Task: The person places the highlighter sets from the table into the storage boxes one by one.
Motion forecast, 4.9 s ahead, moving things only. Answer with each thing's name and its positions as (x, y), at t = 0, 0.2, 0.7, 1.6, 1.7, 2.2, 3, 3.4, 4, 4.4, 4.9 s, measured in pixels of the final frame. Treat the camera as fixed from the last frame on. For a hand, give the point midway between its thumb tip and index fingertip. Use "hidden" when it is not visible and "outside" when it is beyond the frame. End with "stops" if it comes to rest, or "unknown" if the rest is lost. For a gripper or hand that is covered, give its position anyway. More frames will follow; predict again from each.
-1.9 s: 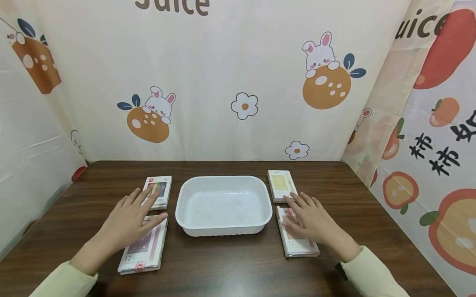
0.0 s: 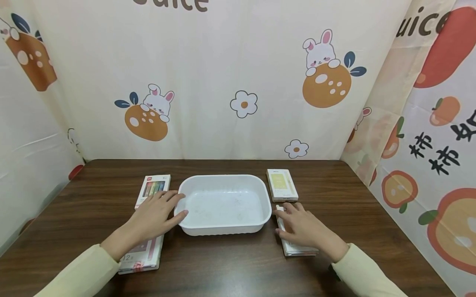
white highlighter box with orange label: (296, 231) (296, 231) (296, 229) (297, 212) (296, 209) (282, 197) (257, 191) (249, 192) (246, 201) (245, 205) (244, 205)
right hand: (275, 223) (275, 222) (276, 221) (277, 205) (276, 201) (263, 191) (237, 186) (229, 186) (227, 195) (226, 202) (226, 203)

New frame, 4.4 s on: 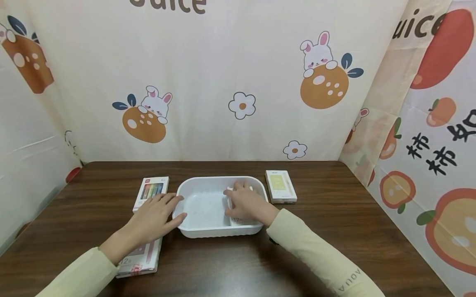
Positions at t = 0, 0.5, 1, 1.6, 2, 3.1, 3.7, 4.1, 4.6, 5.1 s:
right hand: (224, 203) (224, 204) (223, 203) (223, 203) (225, 199) (260, 178) (271, 176) (271, 180) stops

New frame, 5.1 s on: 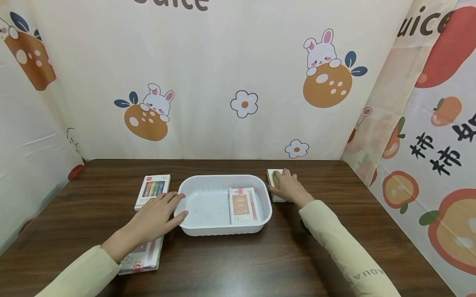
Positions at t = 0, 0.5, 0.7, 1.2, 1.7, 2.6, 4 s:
white highlighter box with yellow label: (282, 186) (282, 186) (282, 186) (283, 182) (285, 176) (268, 182) (245, 199)
right hand: (273, 181) (273, 181) (272, 181) (274, 177) (276, 172) (259, 179) (235, 200)

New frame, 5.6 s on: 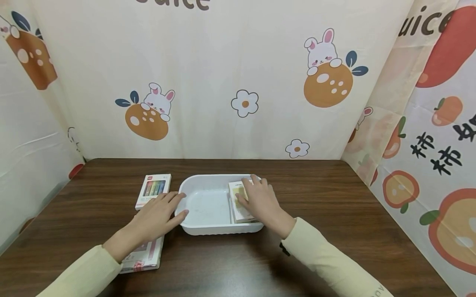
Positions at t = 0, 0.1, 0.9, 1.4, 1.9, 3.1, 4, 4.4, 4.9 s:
right hand: (240, 189) (242, 187) (262, 183) stops

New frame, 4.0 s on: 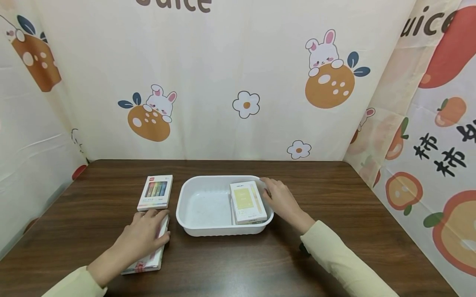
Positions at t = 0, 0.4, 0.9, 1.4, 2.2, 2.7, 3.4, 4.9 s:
white highlighter box with purple label: (145, 243) (144, 242) (142, 235) (142, 219) (170, 204) (193, 194) (207, 200) (207, 208)
left hand: (167, 225) (166, 226) (163, 221) (164, 203) (192, 190) (212, 181) (225, 189) (220, 201)

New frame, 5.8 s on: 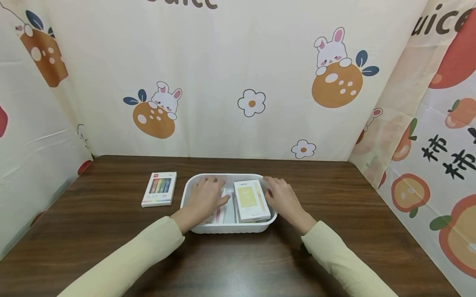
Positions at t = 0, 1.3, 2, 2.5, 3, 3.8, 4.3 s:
white box of multicolored highlighters: (159, 189) (159, 189) (159, 189) (160, 188) (160, 189) (159, 182) (165, 176)
left hand: (227, 191) (179, 169) (171, 181) (171, 182) (171, 182) (170, 175) (174, 168)

